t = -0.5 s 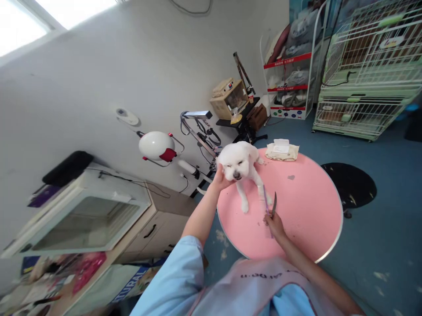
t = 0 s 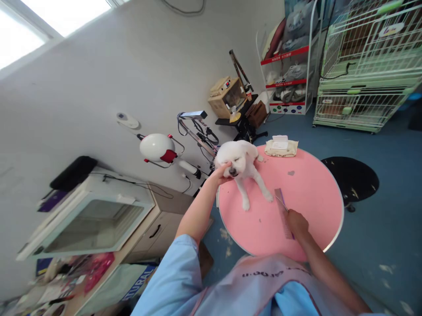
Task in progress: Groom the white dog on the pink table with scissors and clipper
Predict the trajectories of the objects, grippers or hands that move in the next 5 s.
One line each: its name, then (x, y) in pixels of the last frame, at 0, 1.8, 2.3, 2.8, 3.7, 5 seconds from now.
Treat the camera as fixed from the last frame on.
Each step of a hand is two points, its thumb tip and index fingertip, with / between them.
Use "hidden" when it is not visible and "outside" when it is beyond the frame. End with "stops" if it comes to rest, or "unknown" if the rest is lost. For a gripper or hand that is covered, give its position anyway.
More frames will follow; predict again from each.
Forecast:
curved grooming scissors: (284, 206) (257, 195) (244, 194) (261, 192) (230, 167) (254, 194)
white dog: (239, 164) (232, 160) (231, 160) (224, 159) (223, 162) (229, 159)
left hand: (229, 161)/(232, 163) (240, 169)/(241, 170) (242, 166)/(247, 173) (228, 172)/(231, 180) (233, 174)/(239, 177) (236, 178)/(234, 187)
right hand: (282, 211)/(284, 216) (252, 207)/(259, 211) (250, 211)/(247, 204) (273, 204)/(268, 202) (243, 188)/(242, 184) (262, 204)/(261, 202)

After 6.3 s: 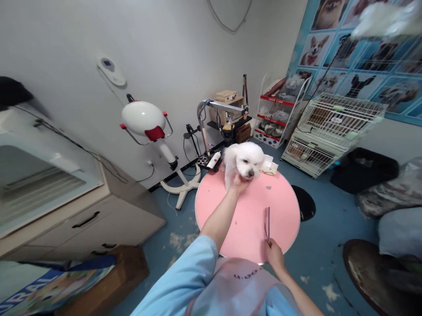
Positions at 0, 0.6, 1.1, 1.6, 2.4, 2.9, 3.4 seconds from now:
curved grooming scissors: (268, 230) (254, 231) (238, 202) (238, 211) (249, 224) (251, 208) (251, 233)
white dog: (243, 162) (233, 174) (232, 171) stops
left hand: (243, 169)/(246, 167) (229, 185)/(232, 182) (233, 183)/(239, 182) (235, 189)/(239, 186) (236, 185)/(236, 187) unknown
right hand: (266, 240)/(263, 244) (257, 249)/(248, 236) (250, 214)/(237, 214) (247, 231)/(237, 224) (265, 242)/(254, 238) (264, 221)/(261, 219) (262, 246)/(262, 244)

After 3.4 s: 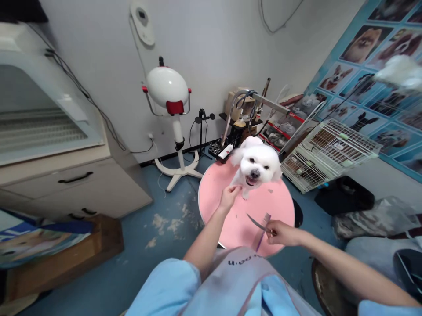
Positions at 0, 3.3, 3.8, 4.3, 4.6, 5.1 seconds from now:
curved grooming scissors: (260, 226) hidden hidden (235, 185) (245, 219) (254, 231)
white dog: (255, 164) (267, 169) (268, 168) (268, 167) (260, 165) (259, 165)
left hand: (244, 186)/(244, 188) (271, 172)/(268, 178) (270, 173)/(266, 179) (267, 175)/(263, 182) (248, 194)/(243, 194) (262, 191)/(254, 195)

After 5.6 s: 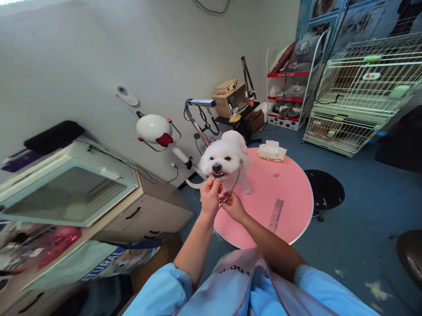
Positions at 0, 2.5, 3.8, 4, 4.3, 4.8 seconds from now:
curved grooming scissors: (230, 192) (229, 232) (234, 214) (229, 218) (214, 214) (216, 219)
purple metal comb: (276, 216) (225, 204) (212, 211) stops
white dog: (226, 160) (248, 168) (236, 154) (238, 154) (234, 155) (240, 165)
left hand: (220, 178)/(220, 187) (230, 172)/(225, 178) (226, 167)/(221, 173) (226, 169)/(223, 174) (227, 174)/(220, 180) (225, 180)/(218, 186)
right hand: (220, 203)/(225, 195) (240, 221)/(237, 215) (230, 217)/(229, 220) (215, 217)/(223, 215) (201, 222)/(207, 216) (204, 228)/(210, 221)

